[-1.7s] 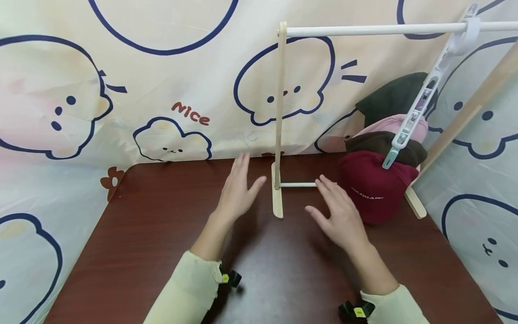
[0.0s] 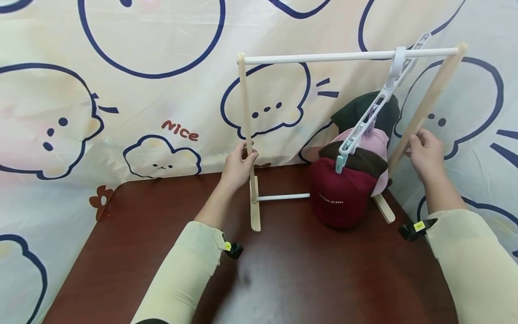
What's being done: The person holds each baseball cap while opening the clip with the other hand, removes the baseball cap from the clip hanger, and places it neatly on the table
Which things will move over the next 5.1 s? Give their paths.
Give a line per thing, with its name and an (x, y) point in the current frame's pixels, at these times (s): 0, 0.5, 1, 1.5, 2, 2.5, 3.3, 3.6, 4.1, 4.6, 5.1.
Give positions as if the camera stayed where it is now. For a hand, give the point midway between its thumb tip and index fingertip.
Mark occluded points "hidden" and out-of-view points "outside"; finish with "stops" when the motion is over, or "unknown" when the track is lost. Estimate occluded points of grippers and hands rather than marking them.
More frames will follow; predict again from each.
wooden rack with white rails: (350, 56) (326, 58) (291, 61) (262, 62) (258, 62) stops
pale blue clip hanger: (385, 94) (369, 96) (339, 99) (314, 100) (310, 99) stops
dark red baseball cap: (341, 193) (312, 195) (291, 201) (270, 200) (268, 201) (267, 200) (263, 205) (265, 208) (267, 215) (268, 217) (263, 216)
dark brown baseball cap: (363, 160) (341, 171) (317, 175) (296, 175) (294, 175) (294, 174) (305, 174) stops
left hand: (251, 147) (228, 153) (201, 158) (181, 162) (177, 163) (178, 169) (229, 167) (247, 168) (250, 171) (251, 175) (246, 177)
right hand: (408, 127) (388, 134) (362, 137) (340, 137) (335, 138) (339, 135) (256, 162) (250, 166) (246, 170) (246, 167) (244, 163)

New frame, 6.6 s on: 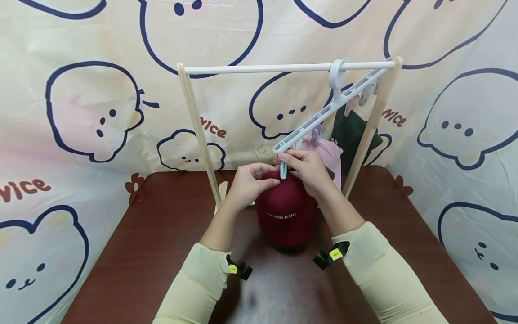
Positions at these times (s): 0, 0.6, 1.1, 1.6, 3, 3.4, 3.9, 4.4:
dark red baseball cap: (286, 212) (284, 211) (273, 210) (253, 207) (175, 213) (169, 197) (179, 187) (175, 187)
left hand: (274, 175) (274, 177) (262, 179) (238, 178) (148, 181) (137, 176) (147, 175) (148, 177)

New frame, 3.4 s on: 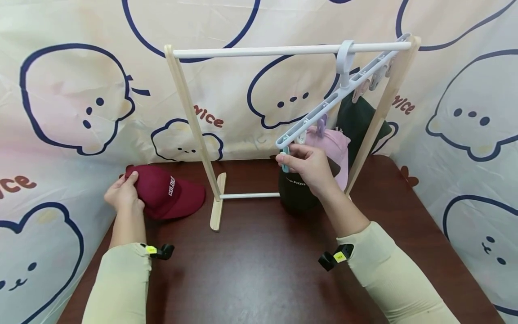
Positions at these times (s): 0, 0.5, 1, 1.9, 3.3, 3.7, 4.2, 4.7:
pale blue clip hanger: (344, 90) (344, 90) (343, 89) (344, 90) (322, 93) (309, 94) stops
dark red baseball cap: (164, 192) (175, 180) (171, 180) (170, 179) (166, 183) stops
left hand: (130, 170) (141, 168) (142, 171) (130, 169) (247, 151) (236, 145) (236, 145) (242, 146)
right hand: (274, 154) (274, 155) (273, 154) (274, 155) (247, 154) (235, 152) (237, 153) (264, 135)

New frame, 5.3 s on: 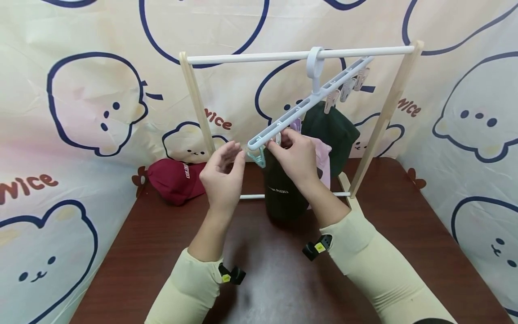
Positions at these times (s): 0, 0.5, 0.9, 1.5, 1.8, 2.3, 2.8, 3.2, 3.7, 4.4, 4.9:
dark brown baseball cap: (284, 190) (284, 190) (293, 196) (297, 194) (299, 194) (297, 193) (296, 196) (294, 195) (292, 196) (289, 199) (288, 203)
left hand: (238, 147) (273, 159) (270, 153) (274, 148) (272, 151) (274, 149) (275, 152) (274, 152) (272, 152) (273, 153) (275, 156)

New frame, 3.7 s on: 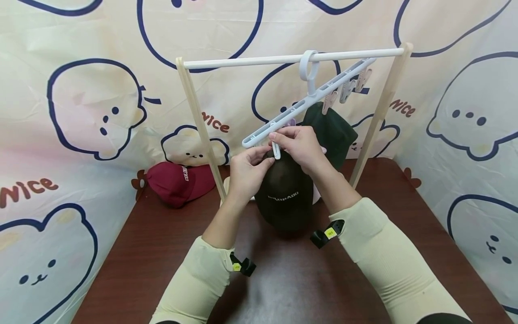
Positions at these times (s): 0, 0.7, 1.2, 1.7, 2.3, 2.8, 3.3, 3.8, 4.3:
dark brown baseball cap: (285, 193) (283, 196) (281, 200) (278, 202) (275, 203) (270, 204) (255, 205) (227, 209) (204, 214)
left hand: (268, 152) (269, 154) (270, 157) (270, 163) (266, 164) (257, 165) (237, 167) (205, 173) (175, 180)

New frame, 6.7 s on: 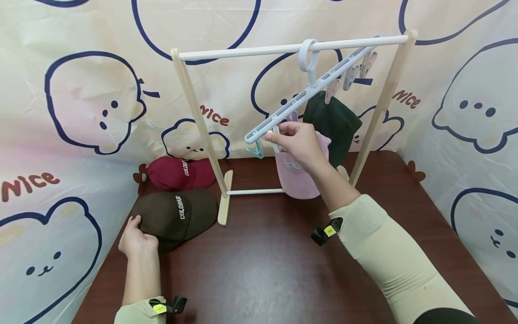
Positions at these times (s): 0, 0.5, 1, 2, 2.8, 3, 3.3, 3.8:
right hand: (263, 132) (263, 132) (265, 132) (269, 134) (268, 135) (268, 135) (274, 134) (286, 119)

